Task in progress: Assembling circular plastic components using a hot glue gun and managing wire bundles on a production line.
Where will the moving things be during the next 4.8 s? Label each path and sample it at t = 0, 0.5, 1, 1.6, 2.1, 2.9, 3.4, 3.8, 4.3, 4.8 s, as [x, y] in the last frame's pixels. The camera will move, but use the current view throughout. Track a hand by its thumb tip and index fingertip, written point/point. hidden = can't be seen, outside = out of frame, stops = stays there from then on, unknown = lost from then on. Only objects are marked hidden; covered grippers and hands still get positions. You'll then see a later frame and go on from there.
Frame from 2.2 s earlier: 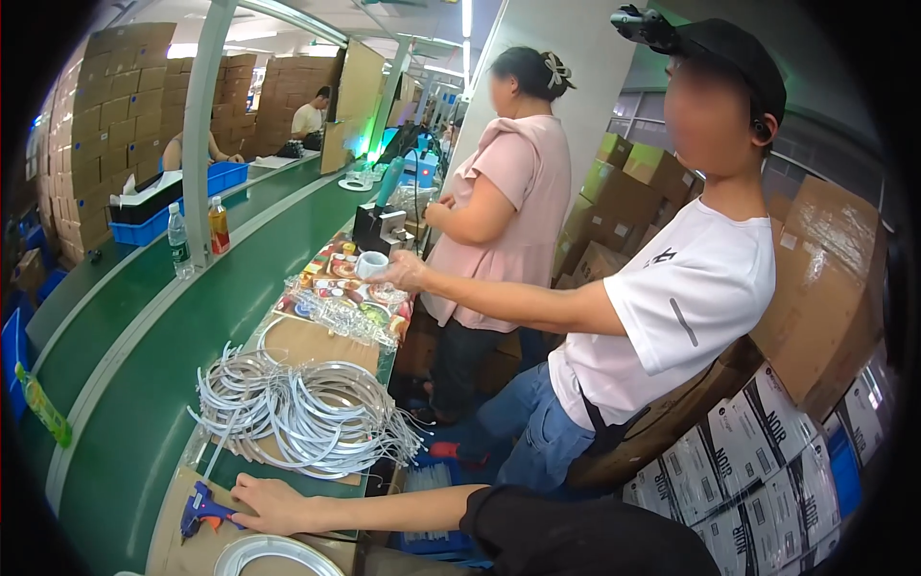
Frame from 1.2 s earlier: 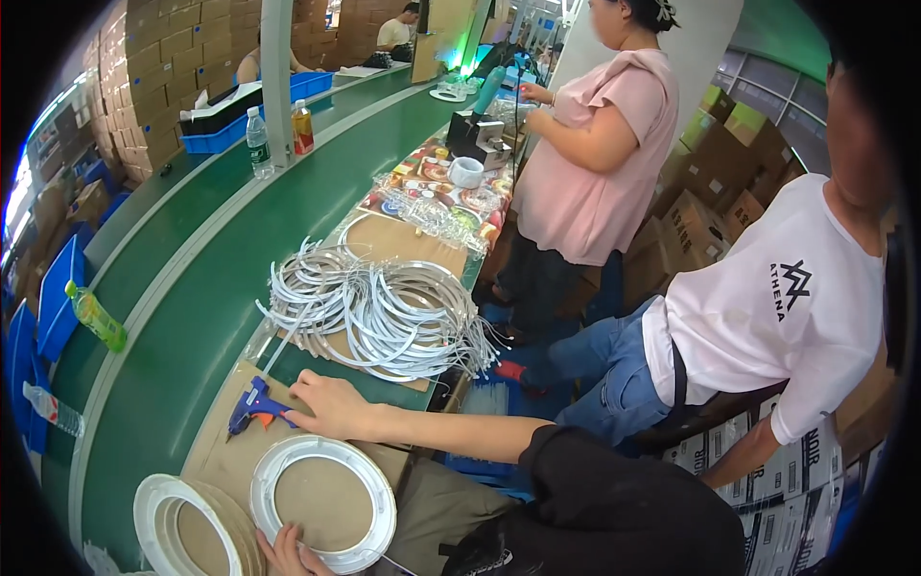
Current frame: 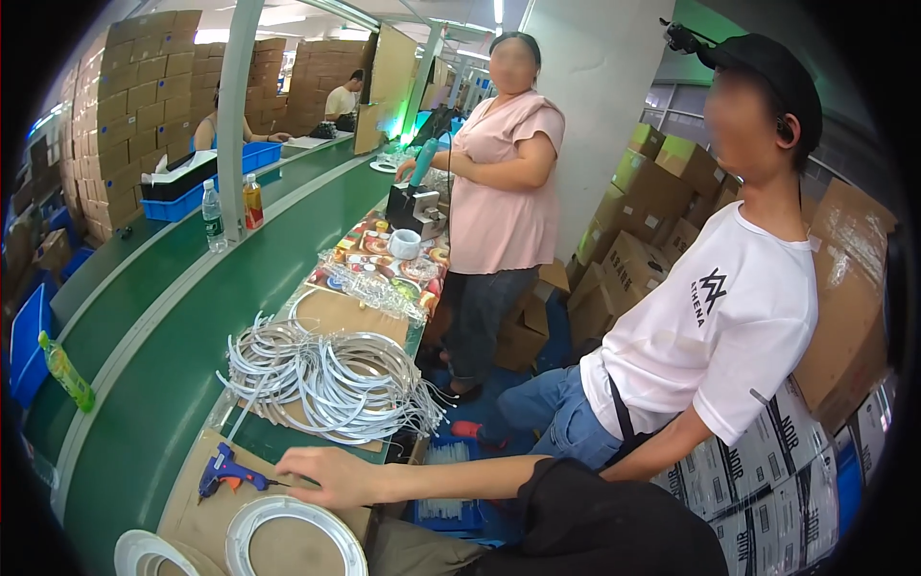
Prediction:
blue hot glue gun: [219, 468] [219, 468] [219, 468] [219, 468] [219, 468] [231, 473] [272, 524] stops
right hand: [293, 491]/[280, 467] [331, 551]/[341, 523] [319, 514]/[334, 500] [277, 459]/[292, 448] [256, 467]/[269, 463] [267, 482]/[257, 478] [305, 533]/[304, 529] [299, 533]/[306, 530] stops

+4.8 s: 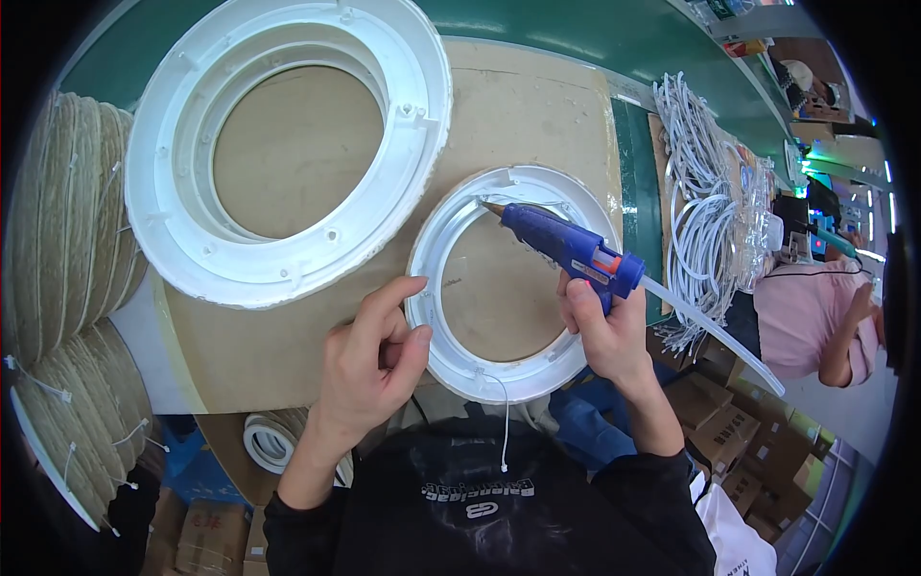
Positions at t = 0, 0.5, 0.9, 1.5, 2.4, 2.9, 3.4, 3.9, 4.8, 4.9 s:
blue hot glue gun: [574, 249] [571, 262] [543, 323] [529, 314] [537, 313] [553, 330] [561, 336] [604, 368] [617, 382] [605, 376]
right hand: [568, 283]/[562, 282] [568, 296]/[558, 281] [550, 361]/[528, 338] [540, 342]/[524, 324] [547, 340]/[529, 322] [549, 362]/[525, 359] [570, 372]/[528, 375] [609, 402]/[578, 391] [608, 409]/[589, 392] [597, 402]/[577, 385]

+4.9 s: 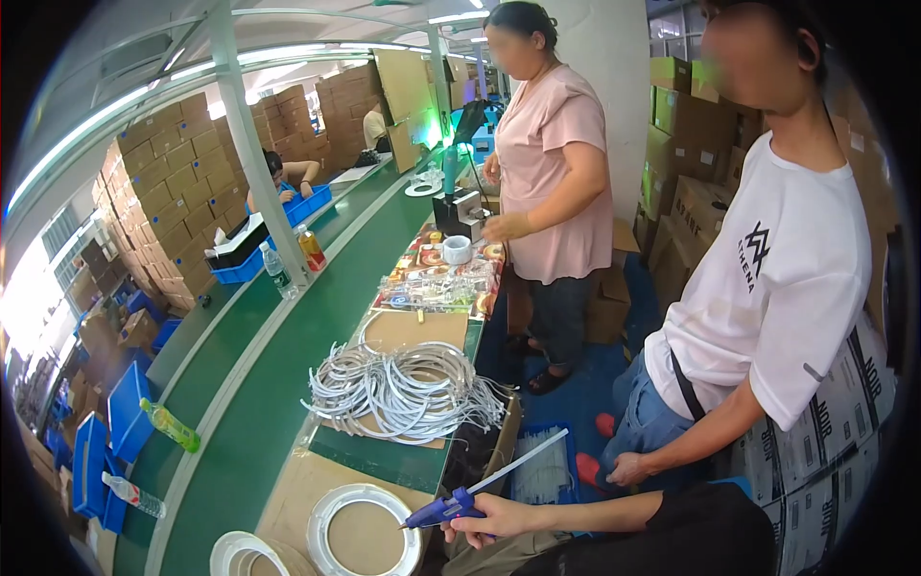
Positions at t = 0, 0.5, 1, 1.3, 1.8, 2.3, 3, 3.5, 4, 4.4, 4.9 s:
blue hot glue gun: [445, 511] [445, 532] [460, 533] [477, 510] [424, 523] [407, 532] [405, 533] [405, 530] [404, 526] [406, 525] [444, 486]
left hand: [368, 542]/[341, 540] outside outside outside outside outside/[341, 572] unknown
right hand: [451, 526]/[444, 530] [452, 551]/[444, 553] [467, 553]/[464, 561] [486, 526]/[474, 535] [437, 532]/[429, 528] [412, 534]/[413, 535] [407, 537]/[414, 533] [406, 534]/[414, 529] [405, 531]/[417, 527] [409, 530]/[418, 526] [444, 495]/[451, 477]

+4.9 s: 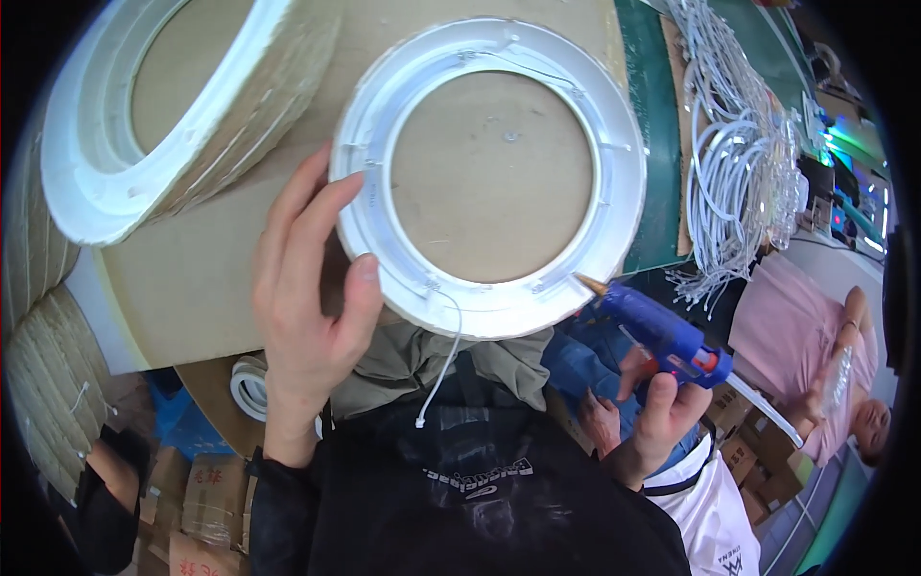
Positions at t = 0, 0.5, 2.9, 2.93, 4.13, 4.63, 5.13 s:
blue hot glue gun: [666, 336] [633, 341] [682, 271] [683, 271] [693, 170] [682, 158] [687, 157]
right hand: [677, 377]/[668, 324] [627, 371]/[635, 327] [676, 303]/[667, 289] [676, 303]/[668, 289] [696, 205]/[681, 188] [685, 188]/[666, 191] [688, 185]/[673, 183]

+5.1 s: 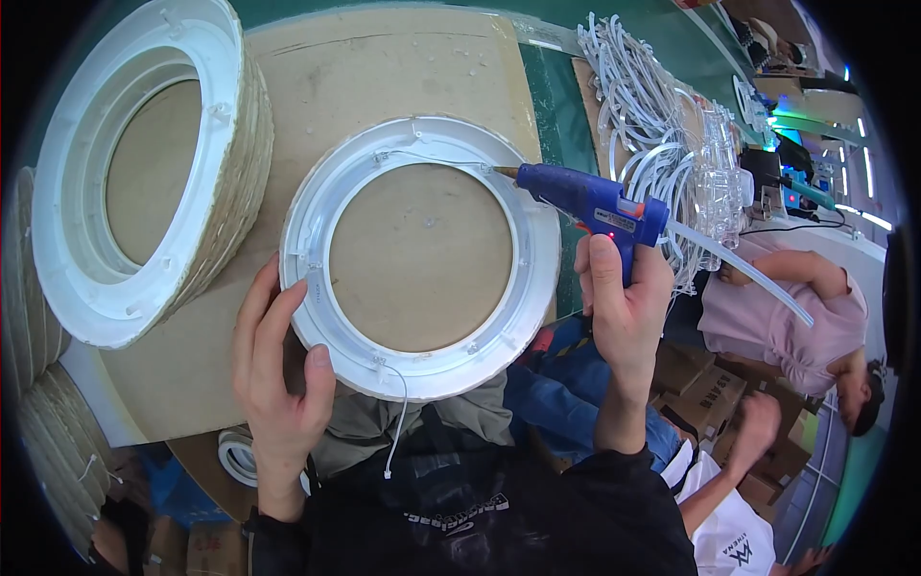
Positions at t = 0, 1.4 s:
left hand: [314, 343]/[295, 281] [295, 335]/[298, 278]

